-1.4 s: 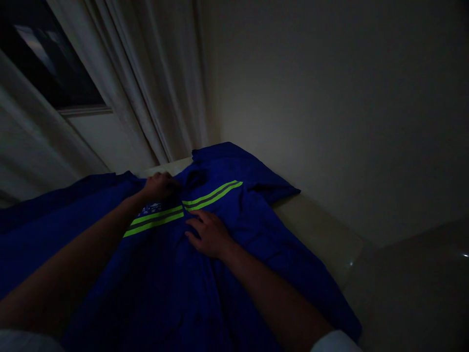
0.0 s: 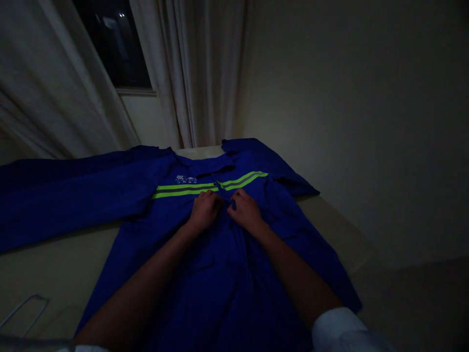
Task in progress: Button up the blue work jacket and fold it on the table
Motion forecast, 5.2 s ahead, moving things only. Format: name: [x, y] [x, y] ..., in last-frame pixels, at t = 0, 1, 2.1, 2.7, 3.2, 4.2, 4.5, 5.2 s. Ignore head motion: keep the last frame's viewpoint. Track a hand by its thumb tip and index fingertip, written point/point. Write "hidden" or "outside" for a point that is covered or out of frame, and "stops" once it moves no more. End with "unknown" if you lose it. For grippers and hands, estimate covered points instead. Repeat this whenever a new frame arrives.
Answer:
right hand: [231, 205]/[230, 204] [225, 201]/[223, 201] [224, 207]/[223, 205] [223, 206]/[221, 203] [223, 204]/[222, 203] [224, 200]/[223, 200] [223, 200]/[221, 199] [237, 231]/[236, 230]

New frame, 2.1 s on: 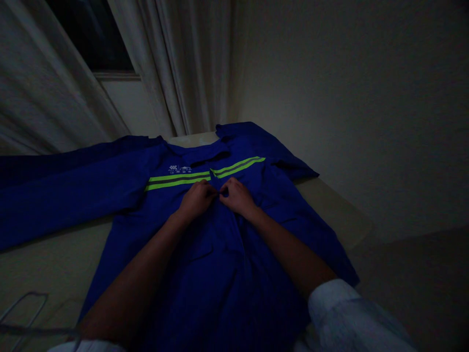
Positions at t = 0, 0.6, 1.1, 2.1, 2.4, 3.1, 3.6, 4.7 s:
left hand: [214, 194]/[216, 196] [215, 196]/[216, 194] [216, 194]/[215, 194] [217, 192]/[216, 192] [217, 191]/[215, 192] [214, 193]/[216, 191] [222, 222]/[225, 223] [223, 224]/[224, 224]
right hand: [221, 195]/[220, 193] [219, 194]/[218, 191] [220, 191]/[219, 191] [221, 188]/[220, 188] [219, 188]/[218, 187] [235, 217]/[234, 217] [231, 215]/[231, 217] [228, 225]/[227, 222]

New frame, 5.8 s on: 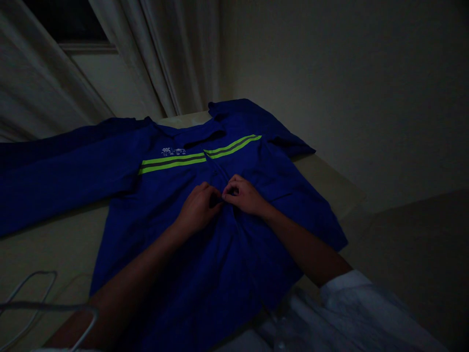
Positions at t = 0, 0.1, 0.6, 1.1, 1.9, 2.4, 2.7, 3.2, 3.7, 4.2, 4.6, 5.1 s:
left hand: [220, 203]/[220, 200] [220, 203]/[219, 199] [218, 203]/[217, 198] [222, 203]/[219, 200] [230, 236]/[236, 233] [234, 236]/[235, 236] [236, 236]/[233, 239] [236, 241]/[233, 242] [234, 234]/[229, 239] [236, 231]/[231, 228] [233, 229]/[235, 226] [232, 239]/[238, 235]
right hand: [223, 198]/[223, 197] [223, 197]/[224, 197] [223, 197]/[222, 197] [232, 243]/[232, 229] [247, 232]/[245, 236] [246, 233]/[245, 239] [242, 235]/[243, 235] [242, 235]/[242, 232] [239, 226]/[239, 226] [237, 220]/[238, 222] [237, 221]/[238, 225] [285, 138]/[284, 145]

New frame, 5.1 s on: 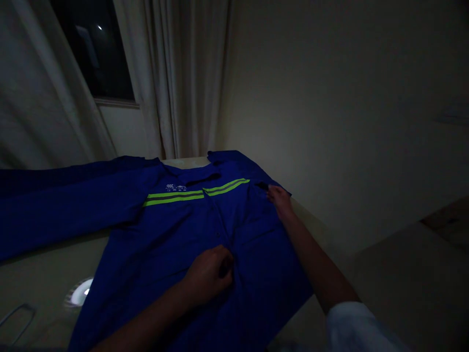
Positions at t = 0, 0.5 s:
right hand: [267, 184]/[267, 188] [258, 173]/[255, 166]

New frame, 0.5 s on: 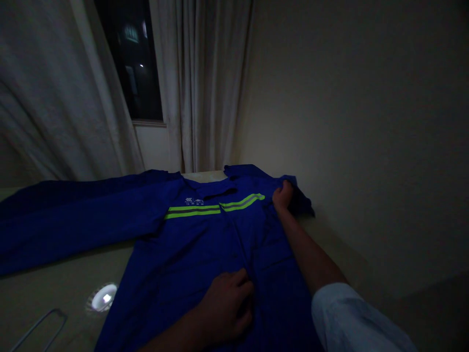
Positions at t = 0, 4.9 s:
blue work jacket with green stripes: [218, 259] [216, 208]
left hand: [244, 309]/[248, 304] [143, 207]/[108, 189]
right hand: [276, 189]/[273, 182] [277, 182]/[281, 176]

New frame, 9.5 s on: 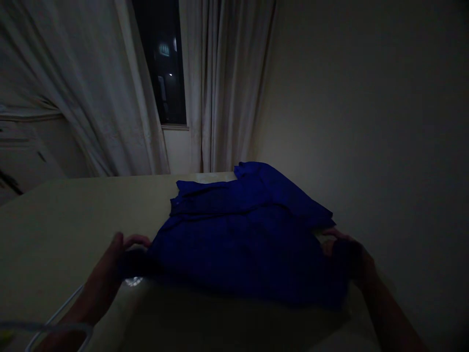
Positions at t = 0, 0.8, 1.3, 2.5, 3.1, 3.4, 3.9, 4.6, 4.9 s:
blue work jacket with green stripes: [242, 244] [239, 270] [237, 266] [225, 256] [225, 253] [227, 250] [229, 245] [229, 250] [230, 256]
left hand: [121, 237]/[148, 240] [197, 276]/[202, 249] [198, 276]/[203, 250] [198, 278]/[203, 252] [199, 278]/[202, 252] [198, 278]/[203, 251] [212, 219]/[211, 218] [213, 198]/[208, 191] [210, 196]/[207, 199]
right hand: [344, 235]/[324, 235] [198, 205]/[200, 208] [319, 188]/[319, 181] [223, 201]/[225, 194] [219, 187]/[222, 184] [229, 191]/[231, 186] [223, 188]/[225, 189] [232, 182]/[230, 186] [222, 215]/[223, 214]

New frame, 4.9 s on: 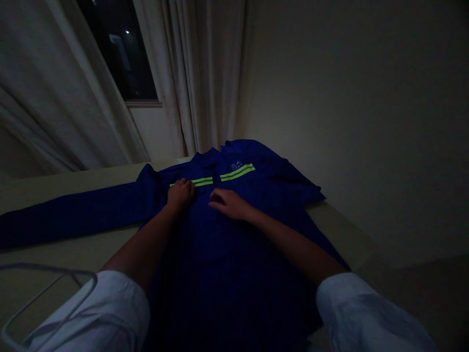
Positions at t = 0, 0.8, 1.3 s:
left hand: [194, 184]/[192, 187] [247, 351]/[243, 287] outside/[243, 287]
right hand: [210, 205]/[211, 204] [263, 329]/[268, 342] [268, 324]/[273, 344]

